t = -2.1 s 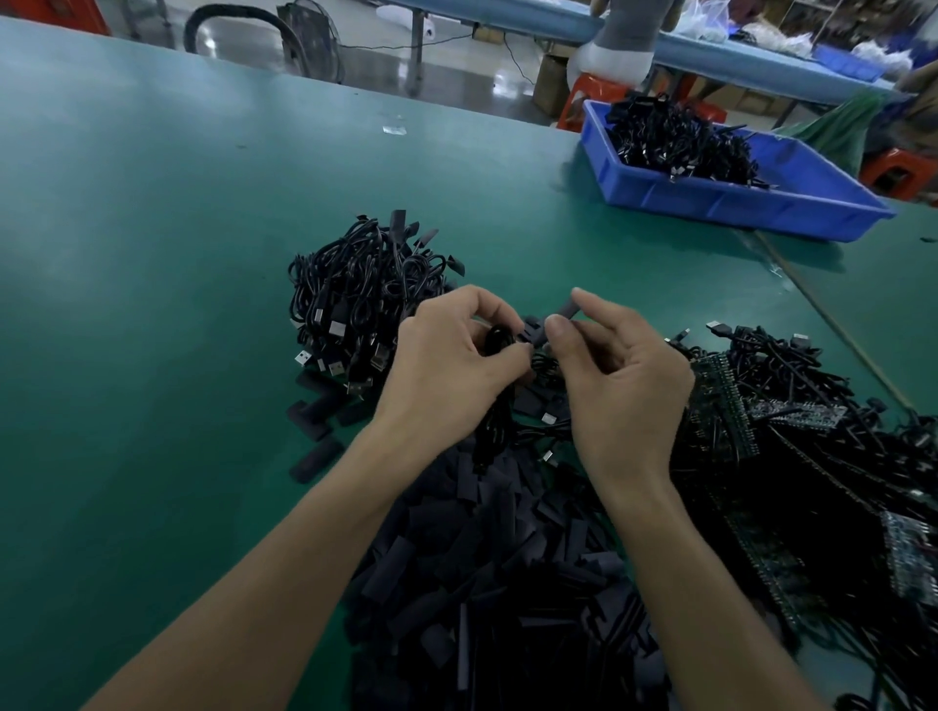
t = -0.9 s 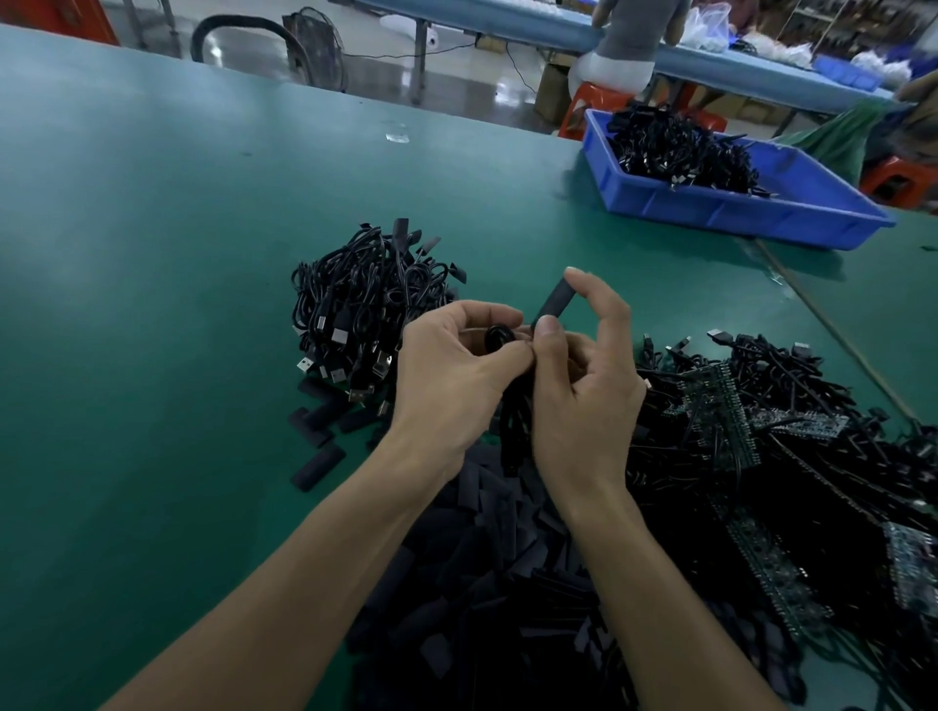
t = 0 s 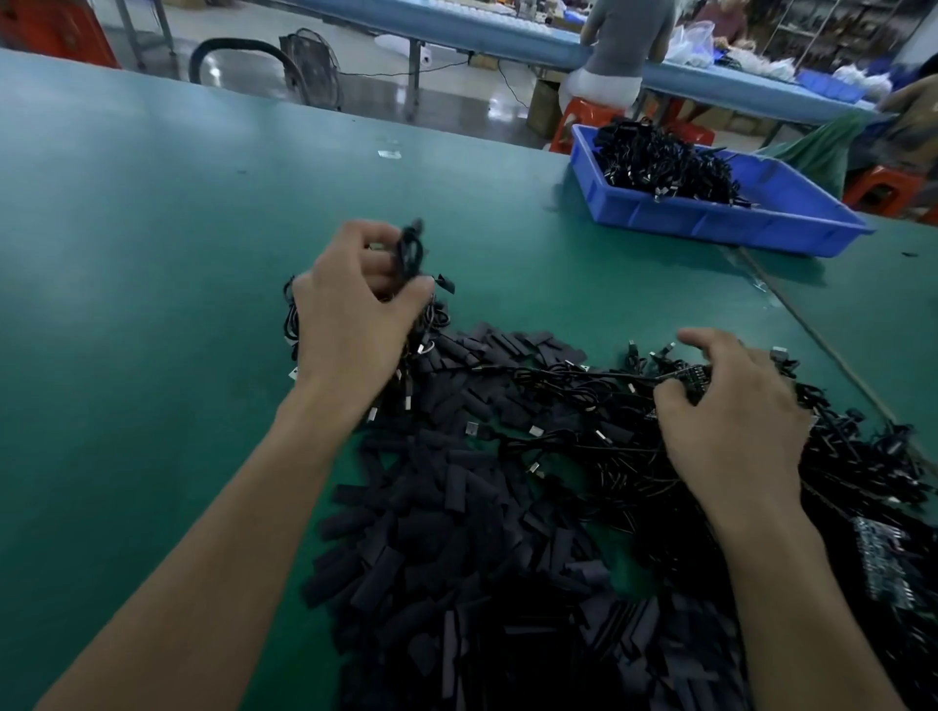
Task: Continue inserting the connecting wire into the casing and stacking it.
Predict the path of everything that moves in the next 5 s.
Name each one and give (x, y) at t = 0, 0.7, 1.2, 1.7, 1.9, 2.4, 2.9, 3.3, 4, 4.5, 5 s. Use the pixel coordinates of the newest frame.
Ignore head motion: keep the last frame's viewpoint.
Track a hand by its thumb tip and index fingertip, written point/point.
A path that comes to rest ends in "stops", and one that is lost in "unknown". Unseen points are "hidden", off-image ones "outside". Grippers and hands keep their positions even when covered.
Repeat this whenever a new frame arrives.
black USB cable with small circuit board: hidden hidden (533, 410) (519, 375) (460, 328) (441, 354) (424, 378) (423, 386) (428, 397) (427, 408) (427, 414)
flat black casing sleeve: hidden hidden hidden hidden hidden hidden hidden (513, 406) (538, 352) (531, 346) (539, 349)
green circuit board strip with attached cables: (699, 381) (552, 376) (575, 404) (590, 381) (647, 368) (731, 448) stops
left hand: (432, 278)/(403, 238) (539, 310)/(524, 315) (563, 370)/(557, 383) (534, 313)/(542, 335) (465, 225)/(470, 237) (454, 304)/(479, 279) (445, 312)/(458, 296) (453, 317)/(458, 311) (471, 335)/(471, 324) (474, 332)/(475, 334) (481, 337)/(481, 340)
right hand: (669, 379)/(676, 332) (556, 372)/(555, 355) (562, 378)/(571, 347) (580, 351)/(601, 336) (654, 344)/(647, 334) (514, 403)/(499, 388) (505, 423)/(524, 408) (502, 423)/(506, 389) (526, 356)/(527, 336) (524, 341)/(527, 328) (513, 345)/(523, 322)

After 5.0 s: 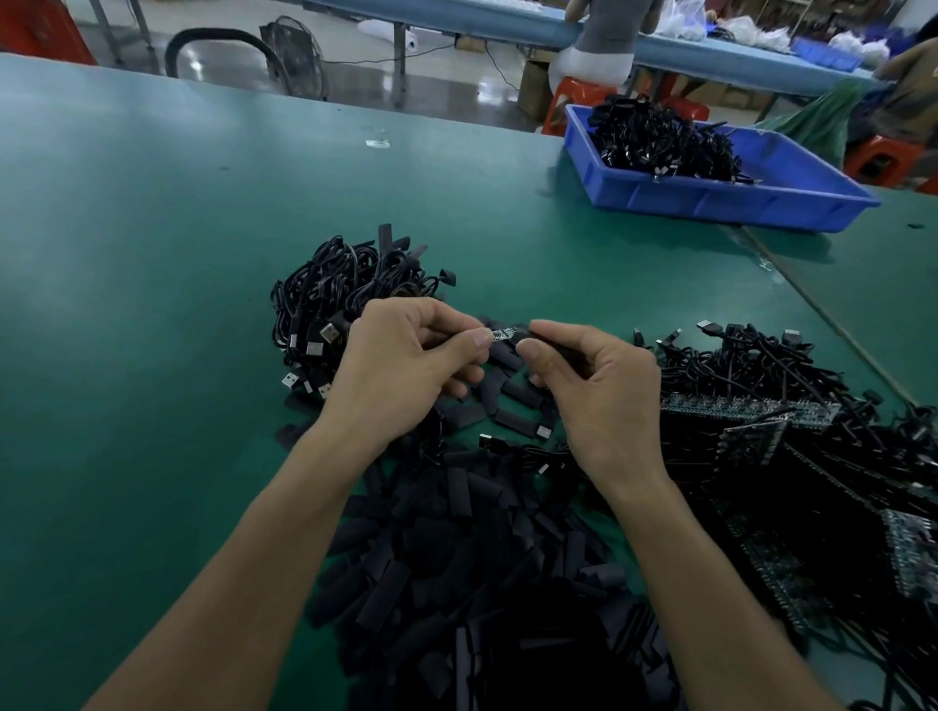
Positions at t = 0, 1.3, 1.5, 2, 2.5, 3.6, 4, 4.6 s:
black USB cable with small circuit board: (429, 418) (428, 427) (424, 435) (429, 448) (430, 444) (501, 371) (513, 328) (502, 326)
flat black casing sleeve: (545, 344) (538, 354) (541, 361) (560, 377) (557, 371) (543, 317) (559, 300) (567, 261)
left hand: (483, 334)/(483, 338) (492, 352)/(492, 360) (495, 357)/(495, 369) (514, 364)/(507, 385) (518, 364)/(515, 380) (515, 346)/(519, 358) (522, 335)/(517, 329) (517, 339)/(516, 363)
right hand: (517, 341)/(526, 316) (515, 356)/(516, 332) (516, 358)/(518, 340) (535, 370)/(539, 356) (533, 367)/(537, 347) (529, 332)/(561, 294) (547, 310)/(581, 285) (564, 284)/(592, 249)

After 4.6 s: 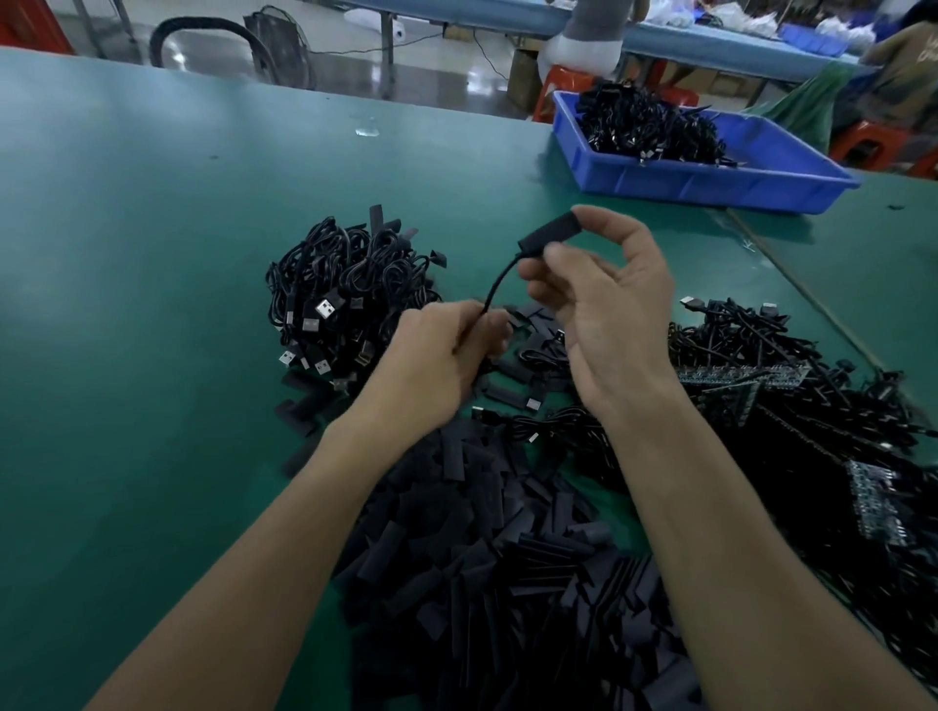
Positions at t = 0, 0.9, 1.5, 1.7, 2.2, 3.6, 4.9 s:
black USB cable with small circuit board: hidden hidden hidden (558, 372) (524, 376) (458, 295) (437, 286)
green circuit board strip with attached cables: (725, 406) (658, 384) (613, 369) (594, 355) (554, 340) (630, 338) (668, 372)
left hand: (504, 310)/(504, 334) (518, 298)/(521, 287) (585, 388)/(583, 377) (559, 382)/(555, 374) (553, 334)/(543, 330) (461, 239)/(469, 246) (440, 285)/(446, 288)
right hand: (547, 256)/(572, 221) (682, 412)/(629, 410) (596, 311)/(603, 294) (571, 310)/(573, 306) (545, 326)/(561, 318) (638, 292)/(646, 288) (495, 380)/(495, 381)

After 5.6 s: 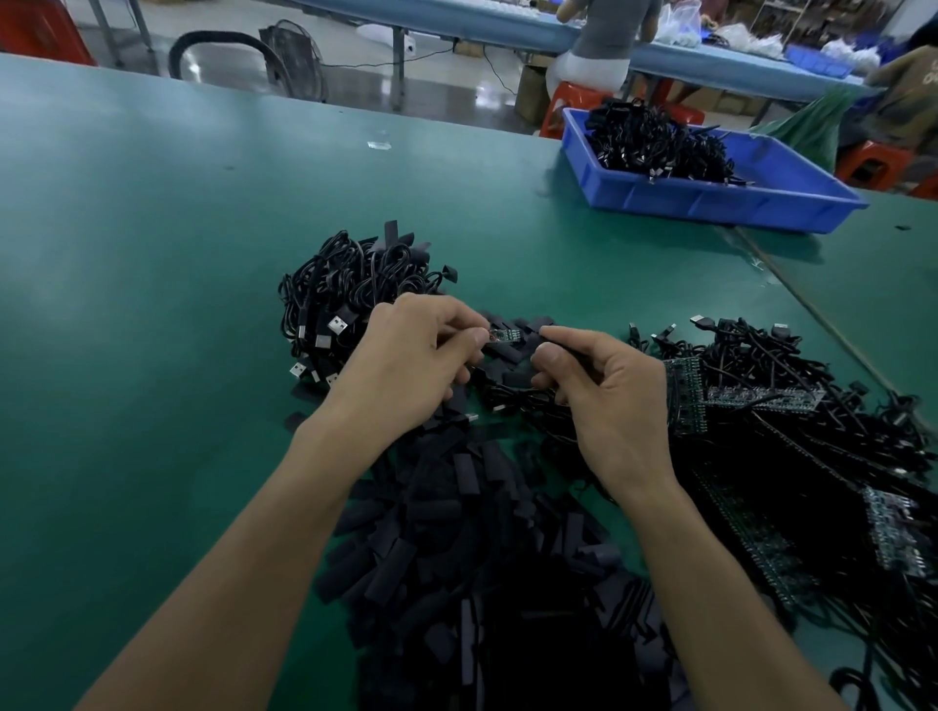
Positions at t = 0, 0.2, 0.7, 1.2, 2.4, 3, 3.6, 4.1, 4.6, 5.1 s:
black USB cable with small circuit board: (481, 337) (485, 334) (489, 338) (494, 349) (498, 349) (504, 350) (506, 351) (507, 351) (511, 351) (511, 358)
flat black casing sleeve: (554, 347) (557, 351) (553, 345) (549, 355) (552, 355) (557, 357) (565, 359) (563, 358) (564, 357) (565, 366)
left hand: (475, 329)/(490, 333) (482, 326)/(495, 334) (487, 330)/(500, 338) (487, 341)/(504, 341) (506, 342)/(488, 362) (504, 351)/(504, 370) (500, 343)/(502, 373) (504, 352)/(510, 368) (513, 349)/(510, 370) (513, 355)/(510, 377)
right hand: (537, 347)/(539, 325) (541, 342)/(541, 332) (529, 346)/(539, 315) (525, 360)/(530, 330) (526, 356)/(526, 333) (535, 350)/(532, 338) (532, 364)/(540, 336) (533, 360)/(537, 340) (532, 365)/(537, 334) (532, 371)/(537, 342)

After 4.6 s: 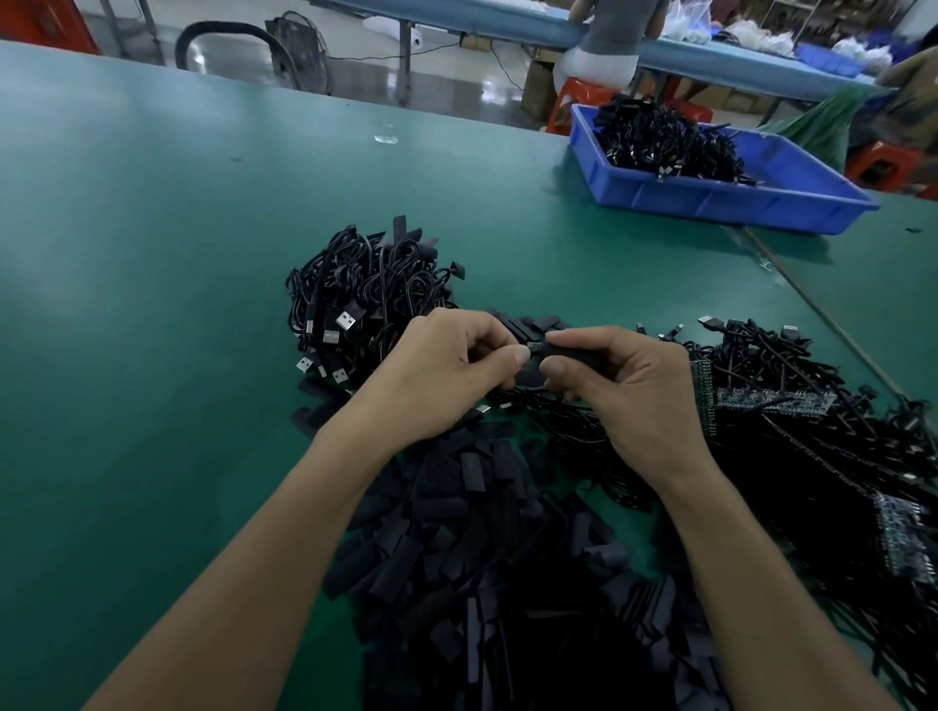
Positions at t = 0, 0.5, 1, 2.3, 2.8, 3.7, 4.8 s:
black USB cable with small circuit board: (522, 349) (521, 356) (522, 358) (528, 333) (534, 345) (410, 264) (412, 274)
flat black casing sleeve: (576, 356) (576, 365) (574, 364) (561, 298) (605, 283) (421, 210) (421, 217)
green circuit board strip with attached cables: (702, 397) (702, 397) (702, 397) (702, 397) (665, 381) (595, 350) (581, 363)
left hand: (524, 347)/(521, 368) (524, 353)/(520, 375) (523, 359)/(524, 380) (542, 330)/(548, 357) (548, 364)/(543, 370) (417, 261)/(409, 202) (560, 358)/(559, 362)
right hand: (544, 363)/(549, 332) (543, 369)/(549, 341) (542, 365)/(545, 344) (554, 308)/(571, 269) (601, 285)/(625, 261) (588, 350)/(602, 308) (577, 354)/(564, 320)

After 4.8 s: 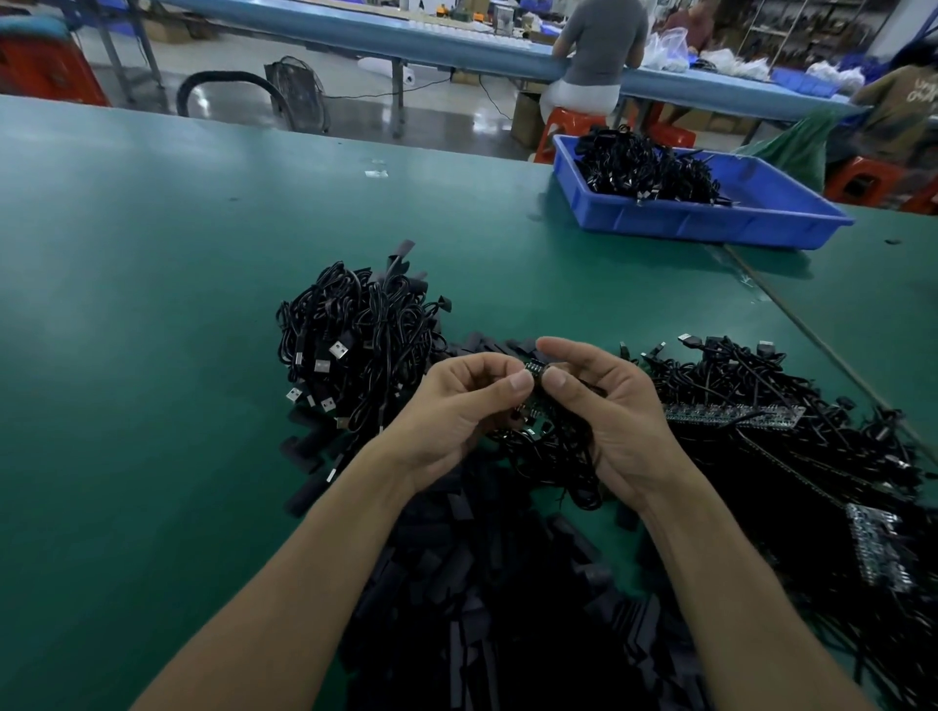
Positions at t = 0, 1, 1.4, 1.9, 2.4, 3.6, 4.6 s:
black USB cable with small circuit board: (516, 410) (412, 331) (409, 377) (416, 421) (422, 439) (427, 443) (431, 441)
flat black casing sleeve: hidden hidden hidden (538, 401) (549, 370) (546, 370) (545, 377)
green circuit board strip with attached cables: (538, 388) (631, 362) (669, 409) stops
left hand: (533, 382)/(532, 386) (413, 253)/(447, 261) (418, 305)/(430, 282) (456, 353)/(456, 321) (476, 368)/(480, 358) (485, 378)/(493, 373) (494, 375)/(489, 386)
right hand: (546, 378)/(535, 346) (643, 377)/(613, 335) (476, 481)/(496, 456) (510, 400)/(531, 411) (538, 376)/(540, 352) (524, 378)/(526, 349) (530, 383)/(527, 358)

